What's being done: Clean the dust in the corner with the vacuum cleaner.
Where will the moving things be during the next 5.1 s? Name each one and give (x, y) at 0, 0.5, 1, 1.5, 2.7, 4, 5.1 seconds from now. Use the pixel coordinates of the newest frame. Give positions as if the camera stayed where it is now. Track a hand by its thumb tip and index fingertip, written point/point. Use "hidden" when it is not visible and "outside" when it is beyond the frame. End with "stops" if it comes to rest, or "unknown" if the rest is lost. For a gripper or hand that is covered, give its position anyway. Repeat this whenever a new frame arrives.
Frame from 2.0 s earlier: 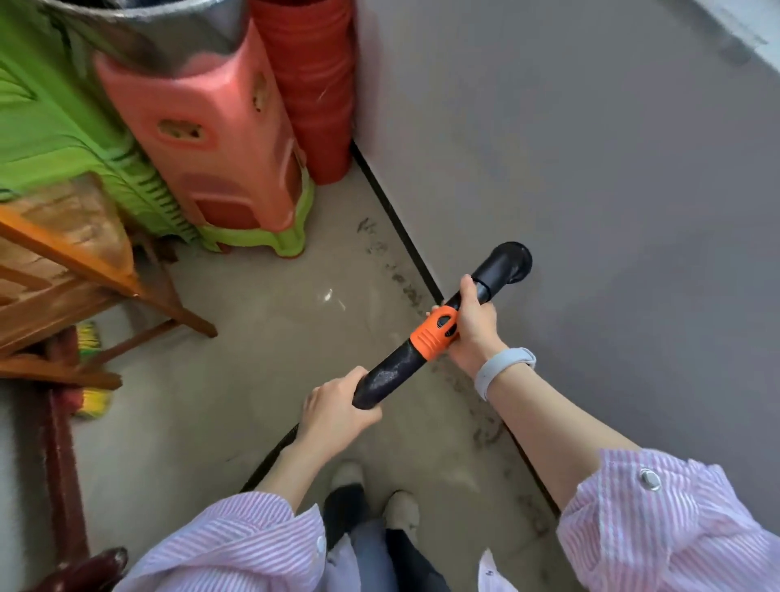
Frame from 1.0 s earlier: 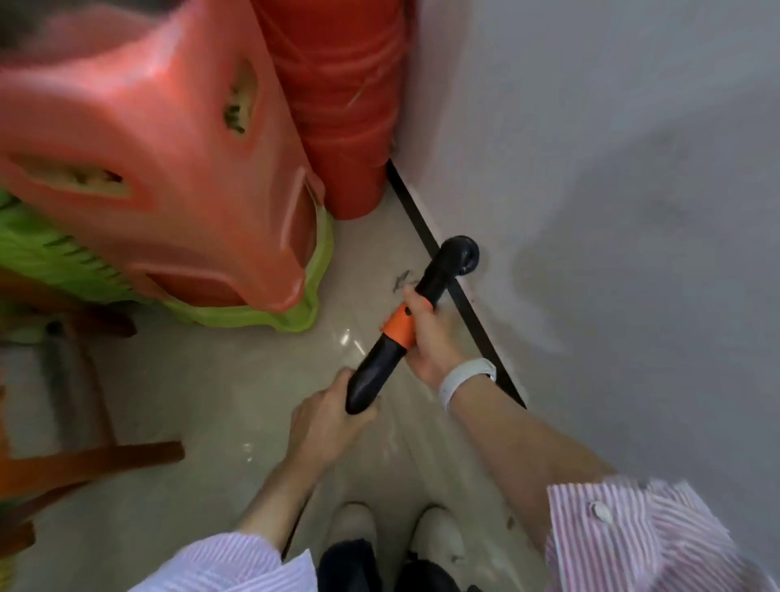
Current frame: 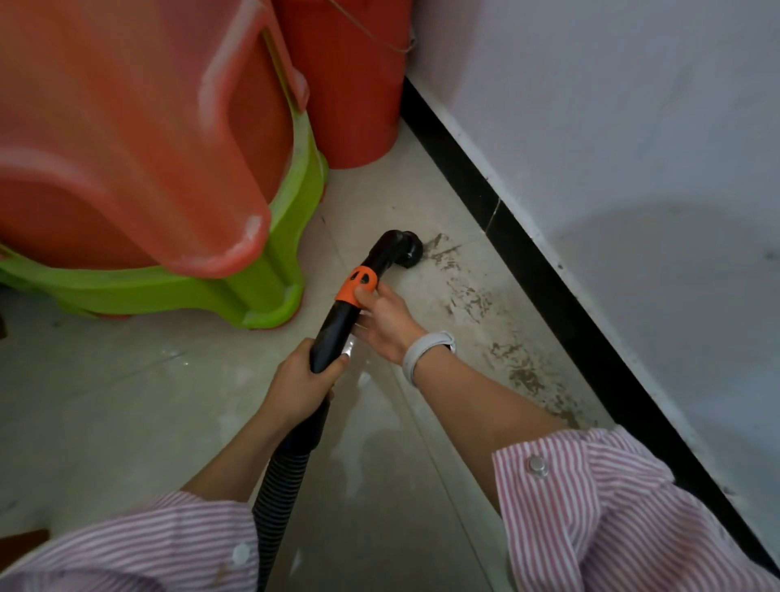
black vacuum hose wand with orange collar: (338, 323) (344, 311) (367, 302) (357, 320) (382, 327) (379, 414) (372, 398)
left hand: (346, 355)/(332, 357) (353, 336)/(339, 339) (376, 326)/(362, 327) (368, 346)/(350, 345) (390, 354)/(374, 354) (384, 456)/(365, 453) (381, 431)/(370, 431)
right hand: (353, 292)/(353, 280) (357, 278)/(360, 268) (384, 270)/(385, 259) (377, 285)/(379, 277) (402, 289)/(404, 285) (403, 367)/(388, 379) (383, 354)/(380, 359)

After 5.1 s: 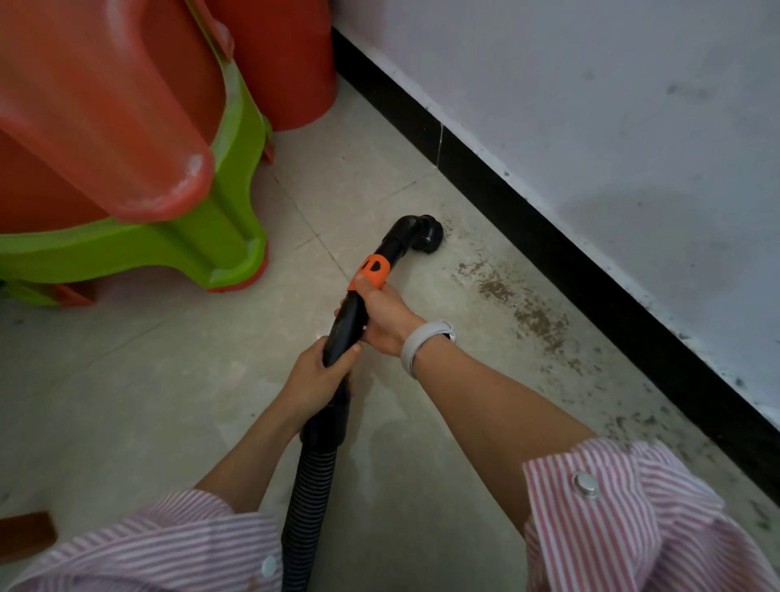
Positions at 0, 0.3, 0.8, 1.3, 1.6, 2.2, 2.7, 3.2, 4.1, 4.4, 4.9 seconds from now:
black vacuum hose wand with orange collar: (347, 322) (364, 293) (381, 304) (375, 313) (387, 318) (396, 352) (408, 363) (439, 337) (448, 374) (393, 362) (398, 356)
left hand: (360, 346)/(351, 353) (379, 313)/(367, 325) (394, 330)/(376, 338) (385, 340)/(368, 346) (393, 359)/(380, 358) (395, 393)/(383, 394) (411, 399)/(402, 383) (443, 371)/(433, 355) (444, 422)/(438, 401) (395, 412)/(386, 386) (402, 401)/(393, 382)
right hand: (351, 279)/(350, 288) (373, 250)/(367, 264) (396, 261)/(384, 274) (391, 271)/(382, 284) (405, 264)/(396, 275) (393, 302)/(399, 311) (415, 307)/(421, 315) (446, 285)/(449, 295) (456, 325)/(460, 335) (400, 306)/(406, 315) (403, 302)/(407, 311)

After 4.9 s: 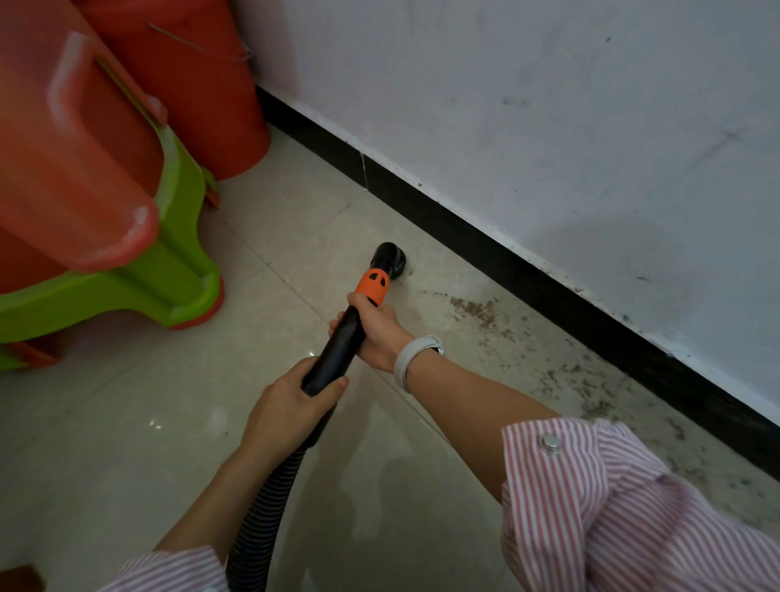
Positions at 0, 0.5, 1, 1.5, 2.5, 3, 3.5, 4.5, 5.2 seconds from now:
black vacuum hose wand with orange collar: (341, 345) (347, 335) (341, 367) (392, 381) (436, 386) (498, 438) (493, 431) outside outside
left hand: (345, 379)/(338, 367) (351, 367)/(346, 359) (344, 406)/(338, 395) (392, 419)/(385, 407) (441, 423)/(435, 408) (500, 481)/(489, 458) (505, 478)/(495, 446) outside outside
right hand: (341, 302)/(347, 309) (349, 293)/(355, 300) (344, 322)/(348, 330) (392, 328)/(398, 342) (441, 335)/(445, 347) (510, 388)/(515, 401) (498, 374)/(500, 386) (687, 525)/(682, 538) outside

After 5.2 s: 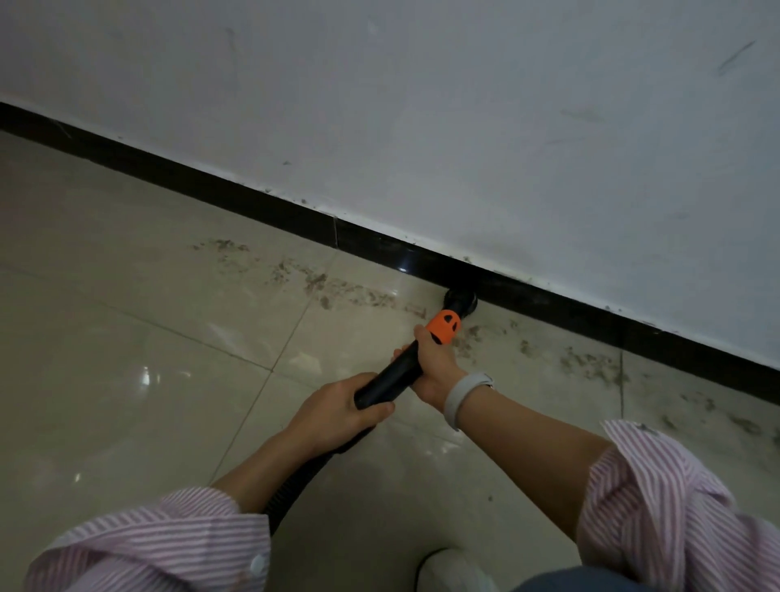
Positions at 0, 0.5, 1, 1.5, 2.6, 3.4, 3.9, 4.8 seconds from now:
black vacuum hose wand with orange collar: (397, 372) (220, 351) (90, 348) (109, 342) (205, 335) (306, 377) (389, 403) (336, 363)
left hand: (392, 404)/(389, 385) (216, 381)/(214, 362) (88, 365)/(91, 356) (117, 358)/(113, 352) (208, 356)/(200, 343) (306, 407)/(301, 391) (386, 438)/(383, 422) (332, 391)/(330, 380)
right hand: (406, 330)/(409, 340) (223, 299)/(234, 307) (77, 297)/(100, 307) (95, 292)/(116, 303) (204, 288)/(213, 300) (314, 325)/(315, 340) (401, 354)/(398, 368) (346, 319)/(349, 331)

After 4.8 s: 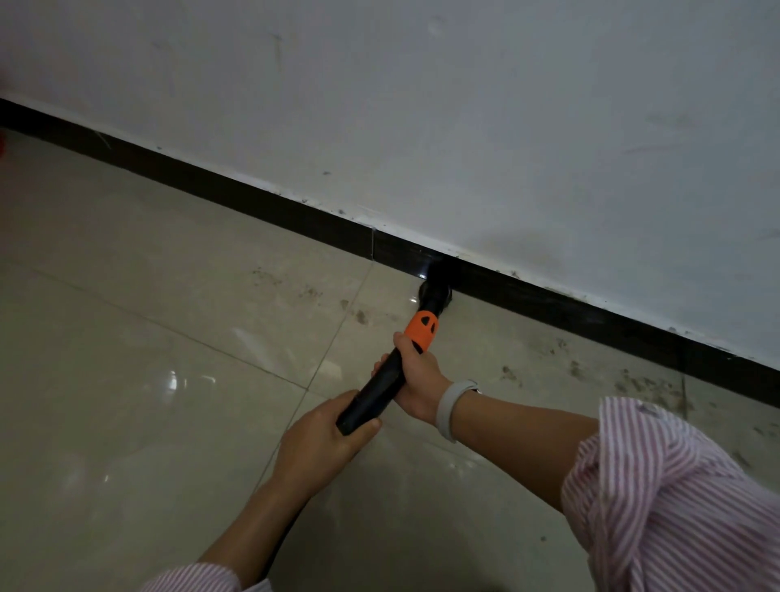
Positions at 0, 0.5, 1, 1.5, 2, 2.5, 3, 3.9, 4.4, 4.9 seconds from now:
black vacuum hose wand with orange collar: (379, 387) (322, 371) (201, 385) (207, 380) (213, 380) (239, 383) (244, 397) (290, 418) (293, 407) (329, 417)
left hand: (379, 421)/(373, 406) (321, 403)/(314, 382) (208, 414)/(203, 400) (215, 408)/(208, 393) (215, 411)/(216, 400) (245, 418)/(239, 412) (252, 425)/(252, 418) (293, 447)/(300, 434) (296, 438)/(304, 432) (330, 448)/(338, 450)
right hand: (387, 338)/(390, 351) (319, 321)/(326, 330) (192, 335)/(205, 343) (201, 326)/(215, 337) (214, 326)/(225, 340) (234, 332)/(245, 347) (240, 326)/(252, 349) (306, 347)/(308, 370) (295, 335)/(305, 361) (344, 344)/(346, 373)

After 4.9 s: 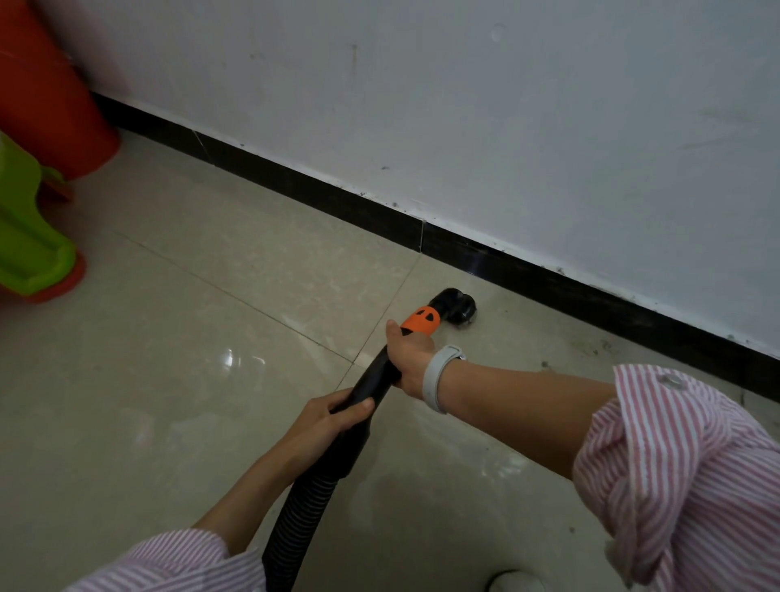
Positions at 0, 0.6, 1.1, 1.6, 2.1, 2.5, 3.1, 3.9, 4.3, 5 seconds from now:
black vacuum hose wand with orange collar: (374, 381) (326, 318) (357, 337) (419, 371) (465, 407) (511, 415) (554, 449) (605, 477) (657, 495) (694, 509)
left hand: (375, 402)/(381, 407) (332, 326)/(333, 325) (365, 349)/(367, 339) (425, 386)/(429, 378) (491, 452)/(443, 392) (529, 479)/(491, 443) (586, 514)/(547, 479) (643, 551)/(593, 503) (700, 576)/(645, 521) outside/(686, 534)
right hand: (390, 321)/(390, 348) (311, 265)/(325, 282) (351, 280)/(367, 295) (427, 310)/(441, 331) (493, 339)/(501, 356) (535, 337)/(531, 363) (557, 380)/(552, 382) (609, 404)/(610, 406) (667, 423)/(664, 427) (705, 435)/(699, 437)

